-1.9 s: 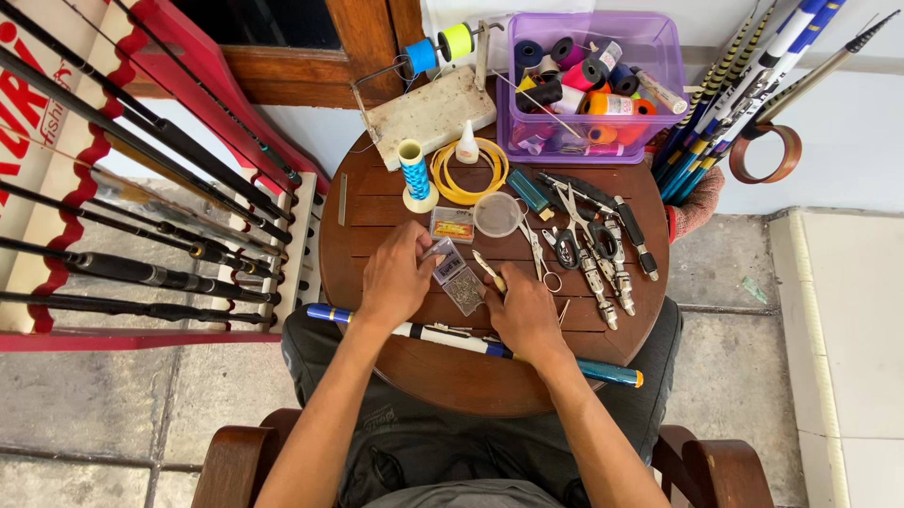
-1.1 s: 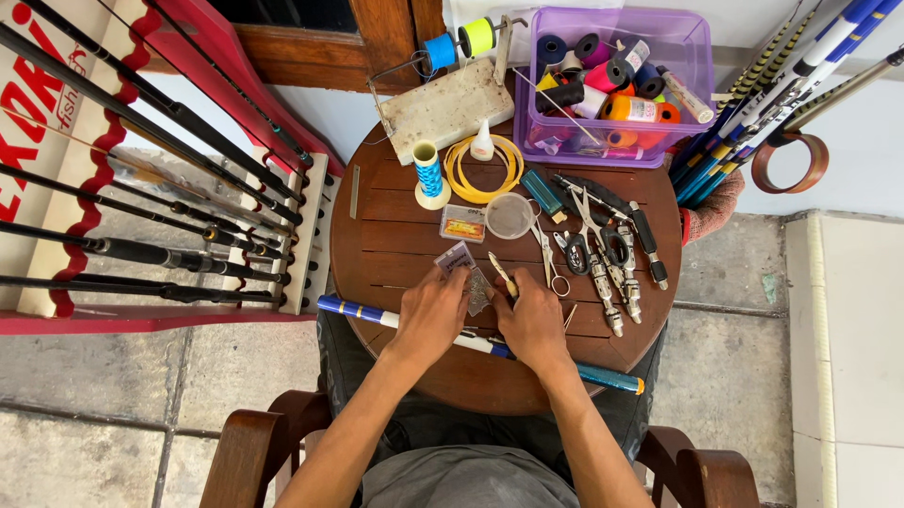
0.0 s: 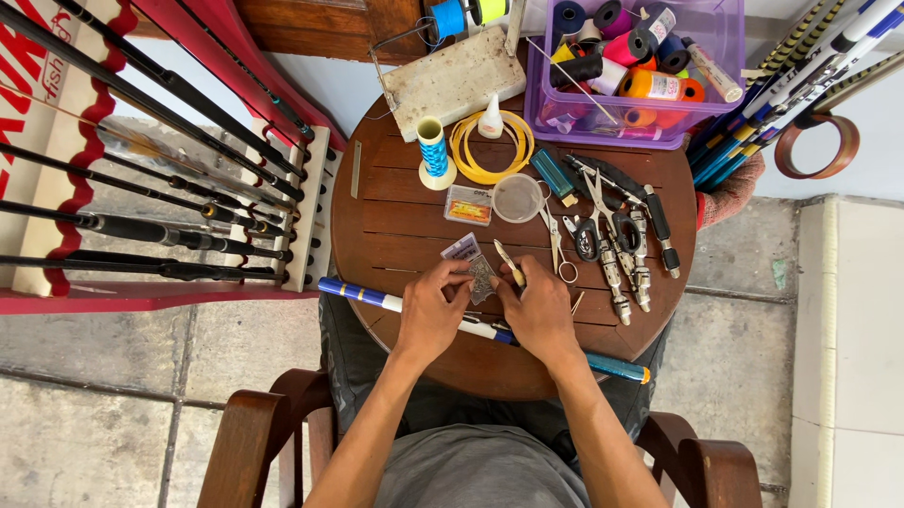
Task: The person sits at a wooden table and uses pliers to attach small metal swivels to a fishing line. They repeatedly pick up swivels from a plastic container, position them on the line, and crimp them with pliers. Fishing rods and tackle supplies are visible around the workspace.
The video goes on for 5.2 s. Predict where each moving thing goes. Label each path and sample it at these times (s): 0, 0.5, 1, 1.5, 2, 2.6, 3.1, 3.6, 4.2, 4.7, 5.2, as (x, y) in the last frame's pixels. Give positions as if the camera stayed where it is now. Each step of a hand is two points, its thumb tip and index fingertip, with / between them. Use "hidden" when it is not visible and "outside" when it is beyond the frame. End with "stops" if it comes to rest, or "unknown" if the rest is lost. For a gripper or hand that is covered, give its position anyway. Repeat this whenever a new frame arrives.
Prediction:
small pliers with black handles: (511, 267) (512, 273) (502, 275) (515, 277) (525, 288) (525, 328) (510, 341) (512, 347) stops
tiny metal swivel: hidden (479, 279) (478, 279) (483, 288) (485, 297) (494, 308) (493, 310) (494, 316) stops
left hand: (471, 287)/(473, 267) (473, 290)/(477, 270) (472, 289)/(474, 267) (476, 296)/(477, 274) (477, 306)/(476, 285) (487, 316)/(471, 301) (486, 319)/(471, 306) (487, 329)/(471, 309) stops
right hand: (494, 282)/(506, 272) (493, 285)/(494, 277) (487, 286)/(486, 275) (488, 292)/(489, 281) (488, 299)/(494, 289) (507, 330)/(490, 321) (493, 341)/(487, 352) (496, 347)/(485, 346) (496, 348)/(485, 332) (497, 348)/(485, 334) (499, 347)/(492, 346)

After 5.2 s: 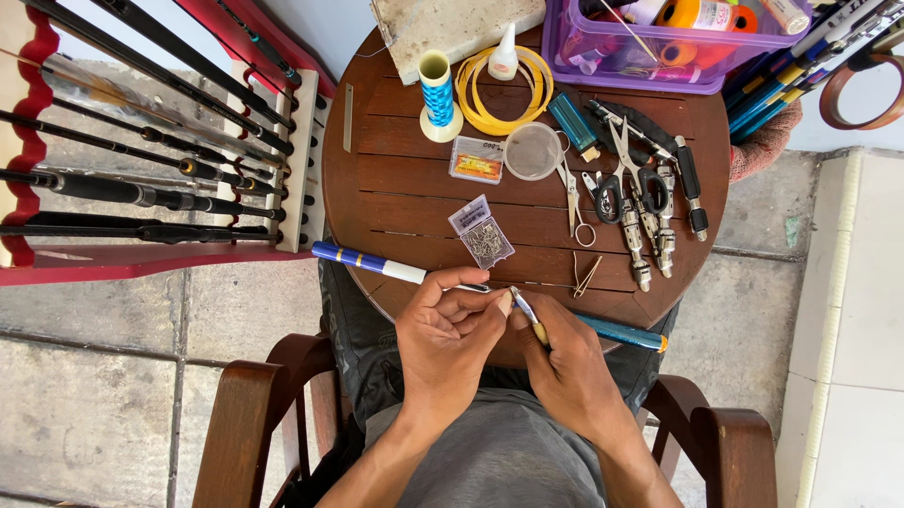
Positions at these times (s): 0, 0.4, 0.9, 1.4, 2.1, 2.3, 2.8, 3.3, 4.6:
small pliers with black handles: (533, 320) (534, 321) (534, 320) (505, 282) (498, 275) (495, 274) (494, 275) (500, 273) (629, 267)
tiny metal swivel: (511, 289) (511, 290) (511, 290) (498, 255) (495, 252) (491, 251) (487, 242) (490, 235) hidden
left hand: (505, 301)/(488, 278) (504, 303)/(487, 280) (504, 302)/(488, 282) (499, 248)/(485, 239) (506, 241)/(494, 230) (500, 242)/(489, 233) (493, 234)/(486, 229) (486, 240)/(484, 228) (517, 241)/(526, 220)
right hand: (516, 320)/(508, 318) (516, 319)/(530, 342) (523, 323)/(522, 333) (477, 280)/(483, 310) (468, 273)/(490, 297) (472, 273)/(483, 295) (481, 278)/(464, 291) (486, 278)/(470, 291) (605, 271)/(577, 271)

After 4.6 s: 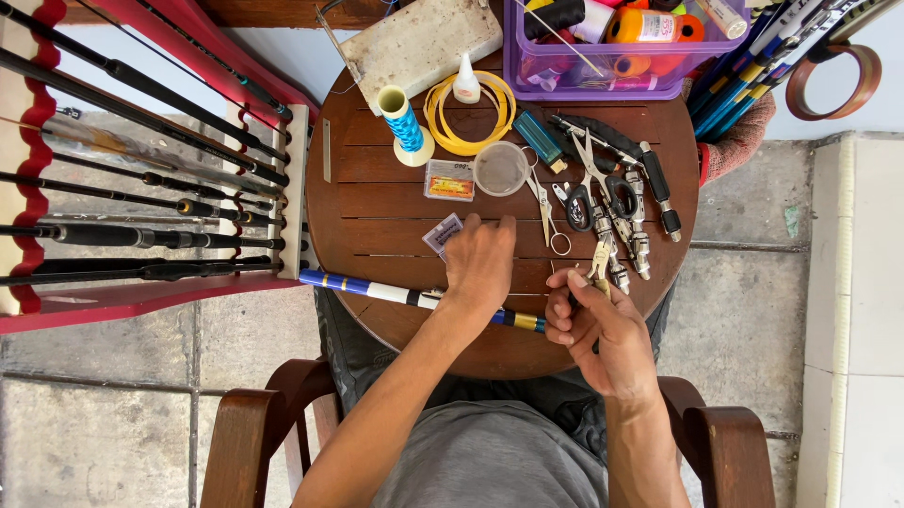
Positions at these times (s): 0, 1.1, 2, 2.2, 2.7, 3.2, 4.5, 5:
small pliers with black handles: (599, 274) (601, 276) (603, 278) (603, 277) (594, 276) (595, 278) (579, 278) (536, 259)
left hand: (499, 255)/(505, 234) (489, 260)/(500, 235) (484, 246)/(495, 229) (484, 248)/(493, 227) (456, 270)/(465, 251) (452, 263)/(463, 244) (456, 263)/(464, 240) (454, 262)/(454, 243)
right hand: (576, 279)/(551, 280) (577, 279)/(553, 281) (578, 280)/(555, 281) (578, 280)/(556, 281) (570, 280)/(548, 285) (571, 283)/(549, 286) (554, 283)/(534, 287) (506, 264)/(494, 270)

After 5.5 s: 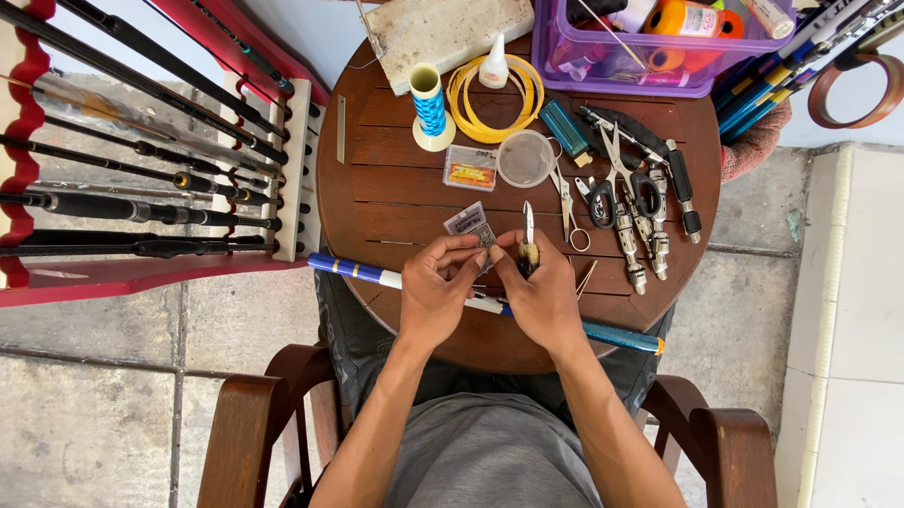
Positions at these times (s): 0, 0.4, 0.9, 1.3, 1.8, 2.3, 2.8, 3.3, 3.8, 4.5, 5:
small pliers with black handles: (528, 243) (535, 240) (532, 256) (541, 284) (527, 317) (520, 318) (541, 311) (551, 298) (563, 269) (531, 319) (529, 320)
tiny metal swivel: (487, 248) (477, 244) (483, 263) (490, 268) (491, 272) (493, 272) (496, 272) (498, 275) (502, 281) (516, 289) (511, 290)
left hand: (481, 260)/(480, 240) (470, 261)/(474, 240) (475, 278)/(479, 251) (481, 280)/(485, 259) (479, 272)/(488, 260) (489, 278)/(483, 258) (496, 280)/(489, 261) (491, 286)/(492, 266) (497, 293)/(492, 269) (508, 296)/(495, 275) (506, 299)/(494, 276)
right hand: (498, 251)/(498, 243) (502, 249)/(503, 239) (493, 265)/(500, 245) (507, 267)/(516, 253) (499, 279)/(506, 272) (499, 283)/(499, 263) (508, 287)/(519, 254) (509, 280)/(528, 249) (514, 285)/(532, 240) (514, 320)/(510, 334) (513, 320)/(500, 311)

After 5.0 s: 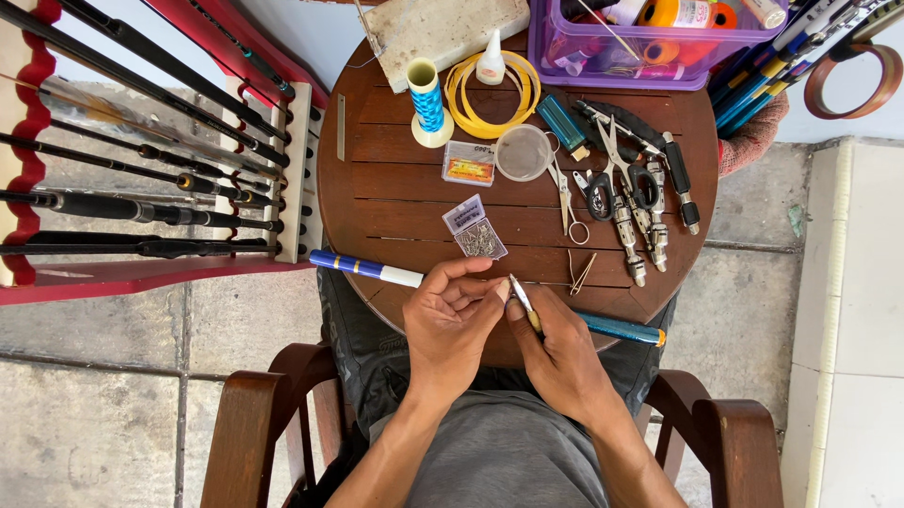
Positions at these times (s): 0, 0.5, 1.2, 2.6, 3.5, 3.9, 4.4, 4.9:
small pliers with black handles: (527, 308) (527, 307) (529, 309) (516, 304) (489, 272) stops
tiny metal swivel: (508, 278) (507, 278) (507, 279) (500, 273) (483, 251) (481, 250) stops
left hand: (504, 287)/(492, 265) (503, 287)/(490, 265) (504, 290)/(490, 262) (502, 279)/(484, 250) (488, 245)/(480, 233) (487, 243)/(479, 231) (484, 236)/(478, 228) (480, 236)/(478, 231)
right hand: (512, 308)/(499, 299) (512, 307)/(501, 295) (515, 302)/(501, 301) (488, 302)/(496, 334) (457, 275)/(478, 296) (456, 276)/(478, 295) (469, 271)/(466, 292) (474, 275)/(465, 294)

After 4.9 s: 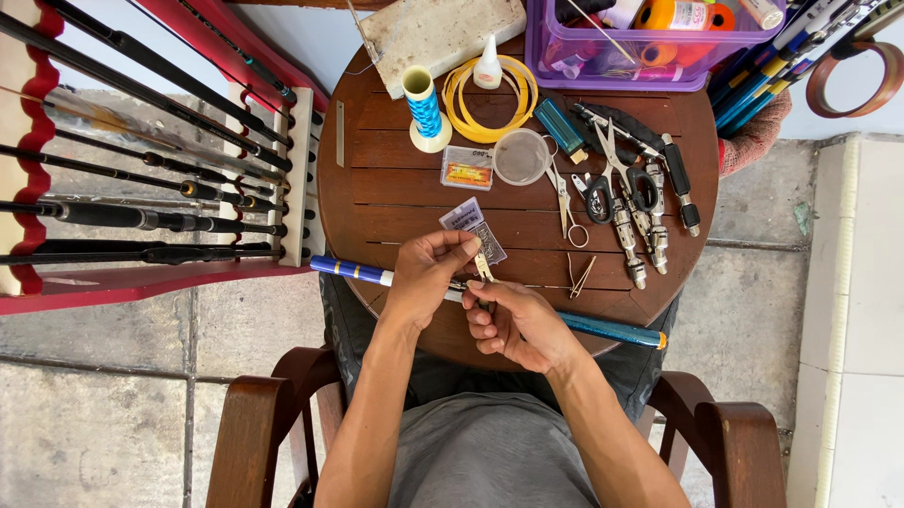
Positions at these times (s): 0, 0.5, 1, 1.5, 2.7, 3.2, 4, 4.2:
small pliers with black handles: (487, 278) (489, 277) (490, 282) (531, 286) (623, 288) (616, 288) (607, 290) (609, 289)
left hand: (478, 243)/(476, 238) (477, 242)/(478, 236) (471, 242)/(477, 233) (487, 255)/(492, 242) (493, 256)/(511, 224) (477, 263)/(486, 234) stops
right hand: (472, 282)/(463, 302) (476, 284)/(467, 301) (477, 287)/(469, 299) (519, 295)/(487, 282) (609, 291)/(577, 274) (603, 292)/(572, 275) (593, 294)/(562, 280) (594, 294)/(565, 280)

